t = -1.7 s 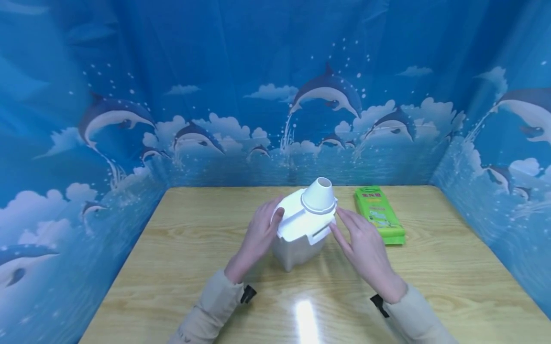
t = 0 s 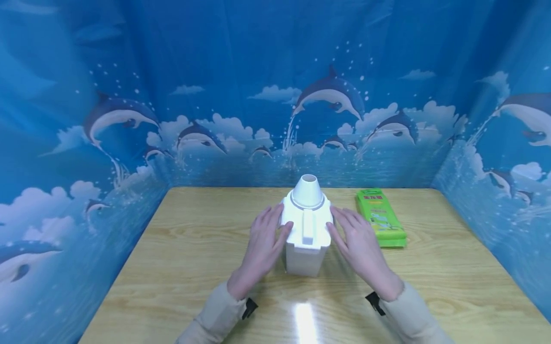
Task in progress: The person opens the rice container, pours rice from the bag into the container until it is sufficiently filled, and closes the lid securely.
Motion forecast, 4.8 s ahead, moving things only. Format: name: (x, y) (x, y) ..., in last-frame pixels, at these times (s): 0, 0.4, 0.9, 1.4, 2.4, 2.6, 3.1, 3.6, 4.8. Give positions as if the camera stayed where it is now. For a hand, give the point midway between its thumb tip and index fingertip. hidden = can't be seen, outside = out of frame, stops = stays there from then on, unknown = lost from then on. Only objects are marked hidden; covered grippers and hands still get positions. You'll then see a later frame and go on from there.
left hand: (287, 213) (285, 214) (283, 217) (286, 225) (285, 225) (286, 224) (286, 222) (292, 211) (295, 215)

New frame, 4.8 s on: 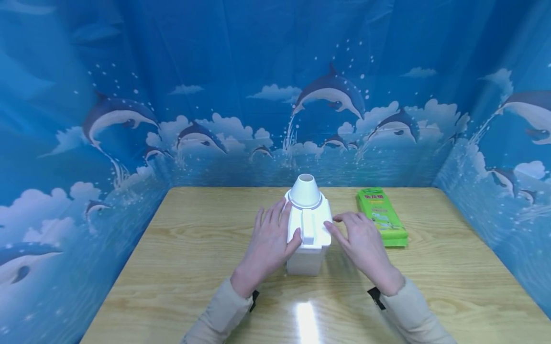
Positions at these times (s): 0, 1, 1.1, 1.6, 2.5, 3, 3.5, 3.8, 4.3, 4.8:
rice container with white spouted lid: (306, 227) (305, 227) (305, 227) (305, 226) (305, 227) (305, 224) (304, 214) (303, 207) (303, 197) hidden
left hand: (295, 216) (294, 215) (294, 215) (295, 215) (297, 225) (298, 228) (297, 215) (296, 209) (296, 197) unknown
right hand: (329, 222) (332, 224) (331, 226) (331, 227) (324, 230) (321, 234) (318, 220) (317, 213) (316, 202) unknown

